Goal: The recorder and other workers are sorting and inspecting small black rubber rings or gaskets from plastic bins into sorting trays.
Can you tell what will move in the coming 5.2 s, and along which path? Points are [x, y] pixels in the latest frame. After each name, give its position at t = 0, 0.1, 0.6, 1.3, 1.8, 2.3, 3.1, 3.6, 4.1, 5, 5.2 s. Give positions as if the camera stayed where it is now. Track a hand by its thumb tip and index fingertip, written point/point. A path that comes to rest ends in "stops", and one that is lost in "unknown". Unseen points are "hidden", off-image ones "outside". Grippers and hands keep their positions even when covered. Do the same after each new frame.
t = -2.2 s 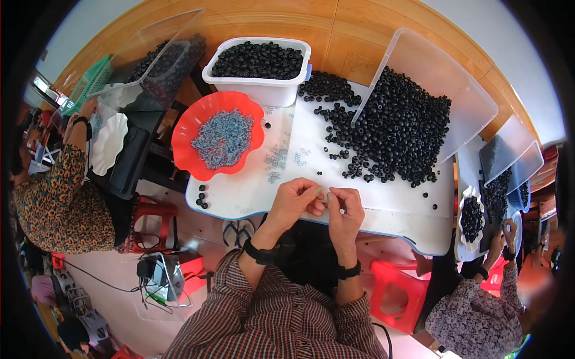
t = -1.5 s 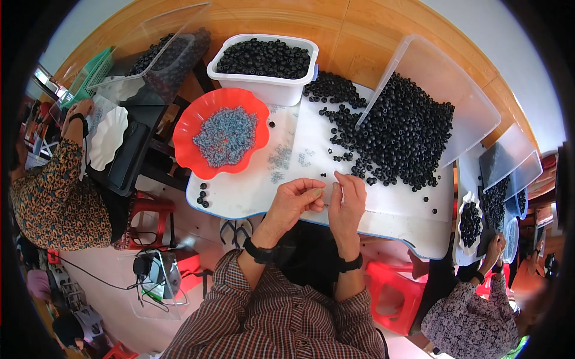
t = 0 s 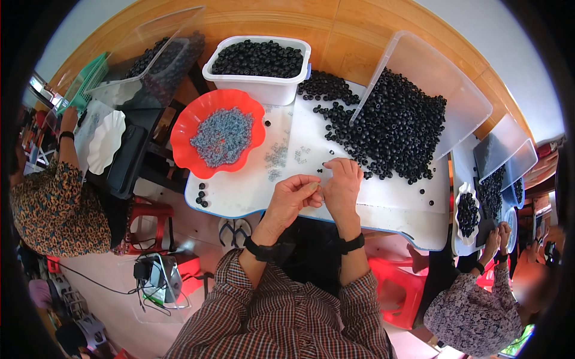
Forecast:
black round bead-like ring: hidden hidden hidden hidden hidden hidden [357, 178] [326, 189] [322, 190] [316, 193] [316, 201]
right hand: [324, 181]/[327, 160] [325, 179]/[327, 161] [327, 181]/[324, 171] [350, 188]/[351, 183] [332, 180]/[332, 174] [330, 184]/[332, 178] [357, 185]/[359, 177] [328, 194]/[334, 184] [326, 195]/[335, 187] [326, 193]/[327, 185] [324, 200]/[324, 193]

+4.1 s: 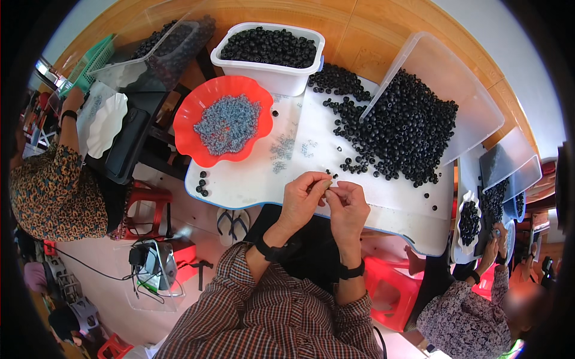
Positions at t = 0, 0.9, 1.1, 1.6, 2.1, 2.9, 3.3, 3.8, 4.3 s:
black round bead-like ring: [327, 186] [320, 188] [319, 197] [322, 191] [323, 189] [322, 198] [318, 189] stops
left hand: [327, 182]/[329, 179] [316, 177]/[324, 178] [319, 185]/[325, 187] [317, 180]/[327, 184] [316, 182]/[326, 182] [318, 191]/[321, 193] [313, 183]/[321, 184] [309, 179]/[319, 178] [311, 180]/[320, 178]
right hand: [330, 191]/[340, 184] [330, 190]/[332, 182] [328, 196]/[328, 189] [338, 199]/[340, 195] [335, 195]/[337, 193] [325, 200]/[328, 199] [340, 196]/[342, 194] [354, 192]/[356, 189] [342, 187]/[343, 182]

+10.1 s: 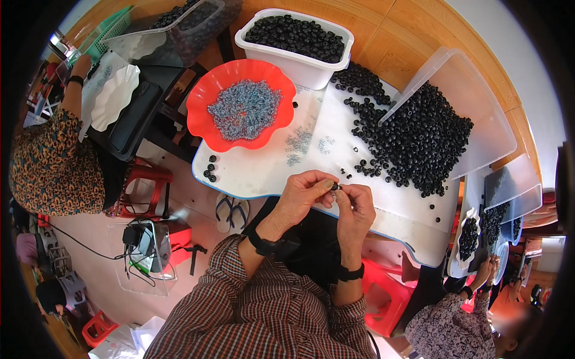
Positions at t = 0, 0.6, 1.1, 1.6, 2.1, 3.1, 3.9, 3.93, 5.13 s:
left hand: [327, 182]/[336, 181] [327, 185]/[333, 183] [334, 190]/[335, 189] [327, 186]/[336, 186] [333, 194]/[339, 186] [340, 114]/[342, 109] [298, 154]/[298, 150] [296, 156]/[296, 152] [314, 158]/[314, 150]
right hand: [338, 192]/[344, 190] [332, 195]/[337, 192] [332, 198]/[336, 195] [345, 199]/[348, 196] [345, 202]/[347, 196] [354, 181]/[356, 182] stops

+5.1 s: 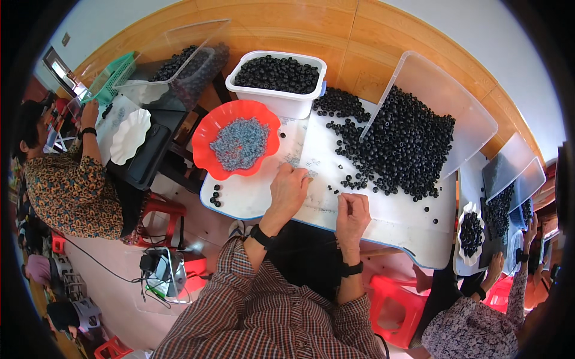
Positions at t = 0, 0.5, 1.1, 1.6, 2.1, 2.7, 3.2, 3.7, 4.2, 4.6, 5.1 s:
black round bead-like ring: hidden hidden hidden hidden hidden [358, 175] [331, 191] [330, 195] [330, 199] [330, 203] [325, 202]
left hand: [306, 180]/[305, 173] [313, 186]/[311, 180] [336, 202]/[335, 197] [337, 189]/[341, 185] [353, 176]/[352, 175] [357, 180]/[357, 174] [323, 188]/[334, 183] [324, 194]/[331, 187] [324, 198]/[330, 191] [325, 203]/[331, 197] [318, 200]/[327, 196]
right hand: [342, 198]/[345, 197] [342, 198]/[344, 197] [343, 202]/[342, 202] [352, 200]/[352, 198] [357, 203]/[357, 198] [357, 203]/[357, 199] [354, 202]/[355, 198] [346, 204]/[347, 200] [337, 203]/[338, 198] [335, 207]/[337, 204] [336, 201]/[336, 202]

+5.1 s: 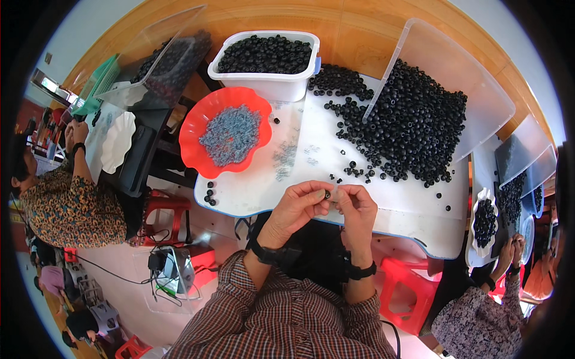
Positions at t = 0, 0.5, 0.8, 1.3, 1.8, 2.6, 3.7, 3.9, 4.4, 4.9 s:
right hand: [340, 191]/[340, 192] [339, 185]/[342, 181] [339, 188]/[343, 185] [340, 192]/[342, 182] [338, 193]/[338, 187] [337, 194]/[337, 190] [333, 200]/[335, 194] stops

